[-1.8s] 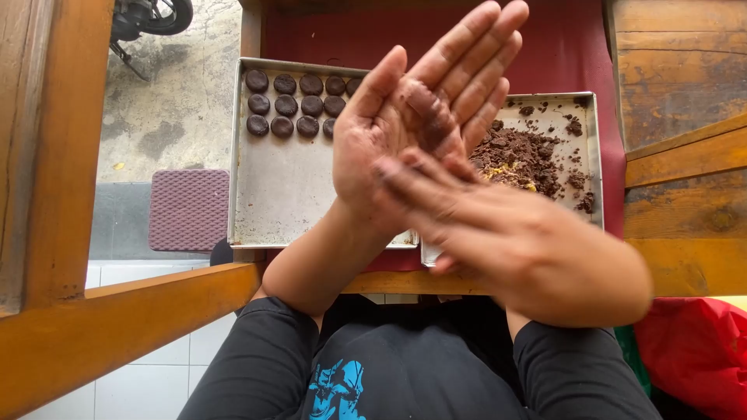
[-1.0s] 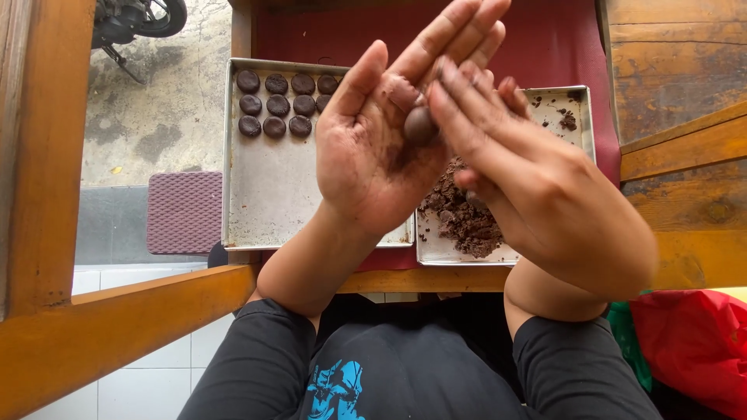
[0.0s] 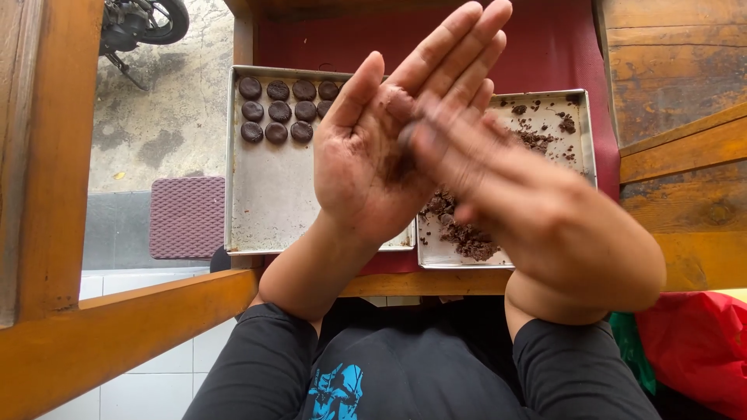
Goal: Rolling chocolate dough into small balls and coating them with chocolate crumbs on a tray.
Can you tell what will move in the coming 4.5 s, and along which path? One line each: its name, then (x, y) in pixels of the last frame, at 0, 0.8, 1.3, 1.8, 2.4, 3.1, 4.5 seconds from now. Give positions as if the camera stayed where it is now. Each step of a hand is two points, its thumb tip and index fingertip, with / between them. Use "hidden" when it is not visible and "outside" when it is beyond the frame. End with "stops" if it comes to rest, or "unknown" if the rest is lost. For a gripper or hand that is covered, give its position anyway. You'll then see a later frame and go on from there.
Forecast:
smooth chocolate dough ball: (409, 136) (430, 130) (420, 131) (410, 133) (396, 160) hidden (399, 171)
left hand: (377, 57)/(472, 11) (418, 68)/(512, 37) (416, 68)/(511, 39) (396, 59)/(491, 23) (402, 64)/(500, 31) (386, 61)/(482, 21) (398, 68)/(496, 31)
right hand: (469, 198)/(421, 142) (457, 168)/(440, 95) (422, 263)/(373, 199) (465, 199)/(424, 146) (453, 252)/(407, 190) (441, 263)/(391, 213) (476, 196)/(410, 153)

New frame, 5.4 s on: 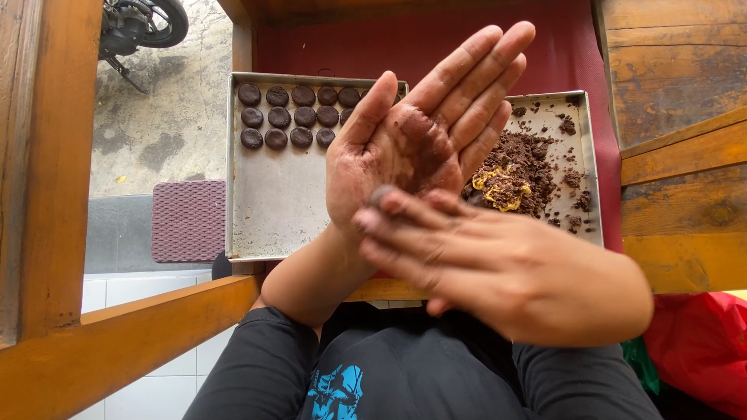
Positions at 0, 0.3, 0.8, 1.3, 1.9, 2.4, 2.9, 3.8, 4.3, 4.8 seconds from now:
smooth chocolate dough ball: (384, 198) (385, 186) (388, 173) (391, 161) hidden hidden hidden (394, 169) (394, 172) (394, 175)
left hand: (393, 74)/(490, 34) (393, 78)/(494, 37) (397, 76)/(500, 39) (393, 75)/(491, 37) (391, 72)/(486, 33) (411, 80)/(511, 46) (399, 75)/(497, 37) (415, 81)/(509, 47) (402, 80)/(501, 45) (402, 79)/(501, 40)
right hand: (436, 294)/(372, 251) (426, 293)/(374, 230) (433, 217)/(398, 150) (437, 250)/(398, 184) (426, 281)/(383, 219) (420, 222)/(386, 162) (445, 267)/(403, 208) (422, 291)/(374, 221) (436, 225)/(406, 158) (429, 221)/(394, 156)

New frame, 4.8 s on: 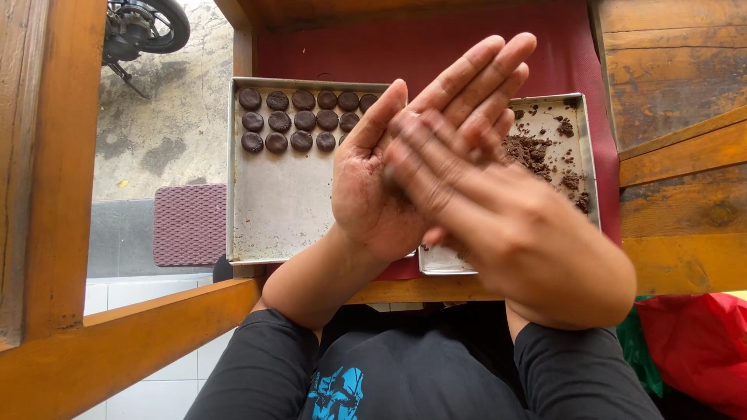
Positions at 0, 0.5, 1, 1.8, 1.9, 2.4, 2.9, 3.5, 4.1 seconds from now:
smooth chocolate dough ball: (392, 176) (399, 169) (405, 163) (387, 172) (386, 175) (397, 175) (391, 175) (382, 180) (409, 193)
left hand: (399, 81)/(496, 43) (390, 77)/(481, 36) (387, 74)/(482, 35) (380, 67)/(472, 19) (381, 71)/(472, 23) (387, 71)/(473, 22) (367, 71)/(474, 22) (354, 72)/(467, 19) (380, 81)/(480, 35)
right hand: (427, 221)/(392, 157) (444, 247)/(404, 181) (443, 225)/(417, 140) (432, 276)/(396, 162) (421, 260)/(385, 162) (422, 269)/(374, 176) (444, 308)/(385, 193) (420, 279)/(378, 169) (418, 183)/(407, 183)

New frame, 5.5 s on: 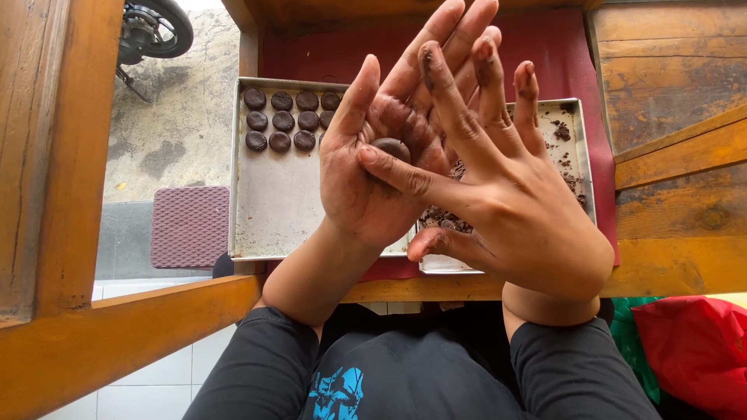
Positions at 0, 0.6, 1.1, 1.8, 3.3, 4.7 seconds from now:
smooth chocolate dough ball: (389, 157) (386, 169) (398, 172) (403, 173) (383, 178) (392, 176)
left hand: (371, 54)/(459, 6) (374, 61)/(464, 8) (386, 66)/(476, 19) (389, 65)/(481, 18) (329, 77)/outside (362, 63)/(461, 3)
right hand: (399, 260)/(358, 153) (417, 261)/(376, 143) (414, 220)/(392, 115) (413, 186)/(434, 86) (417, 167)/(415, 171) (404, 182)/(386, 129)

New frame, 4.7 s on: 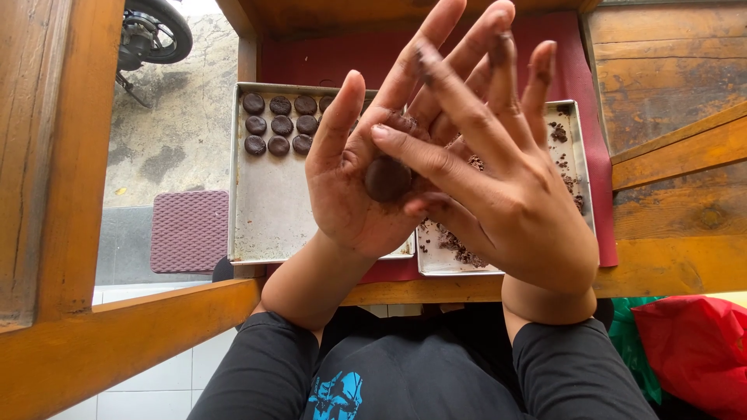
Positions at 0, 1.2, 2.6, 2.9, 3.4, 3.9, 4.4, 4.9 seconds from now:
smooth chocolate dough ball: (388, 178) (348, 174) stops
rough chocolate dough lump: hidden (477, 210) (489, 204) (507, 204) (493, 211) (497, 202) (512, 159) hidden
left hand: (356, 68)/(453, 8) (263, 238)/(266, 201) (337, 229)/(346, 206) (353, 224)/(363, 203) (374, 207)/(387, 187) (386, 173)/(401, 154) (426, 121)/(444, 92) (474, 100)/(521, 85)
right hand: (400, 184)/(381, 132) (349, 202)/(341, 189) (480, 215)/(475, 209) (495, 209)/(490, 198) (483, 213)/(491, 205) (510, 196)/(513, 190) (531, 152)/(521, 138) (464, 153)/(461, 159)

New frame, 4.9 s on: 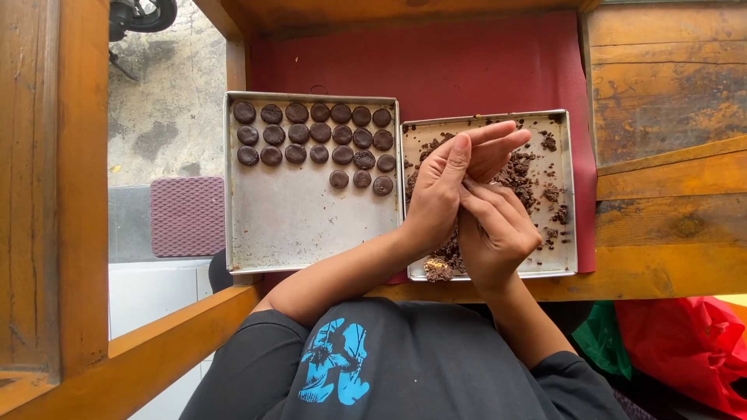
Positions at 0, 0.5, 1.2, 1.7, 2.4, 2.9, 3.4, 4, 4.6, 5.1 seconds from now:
rough chocolate dough lump: hidden hidden hidden hidden (440, 185) (445, 185) (452, 191) (464, 200) (439, 203) hidden
left hand: (462, 134)/(510, 119) (457, 137)/(500, 118) (442, 127)/(495, 131) (471, 145)/(508, 123) (444, 126)/(499, 122) (439, 128)/(495, 116) (462, 143)/(506, 118) (474, 143)/(525, 117) (442, 138)/(499, 118) (468, 150)/(510, 139)
right hand: (452, 185)/(449, 191) (459, 192)/(458, 190) (430, 174)/(435, 137) (437, 185)/(450, 133) (536, 178)/(542, 160) (516, 189)/(502, 174) (466, 195)/(461, 183) (458, 208)/(459, 200) (476, 212)/(479, 194) (471, 181)/(468, 125)

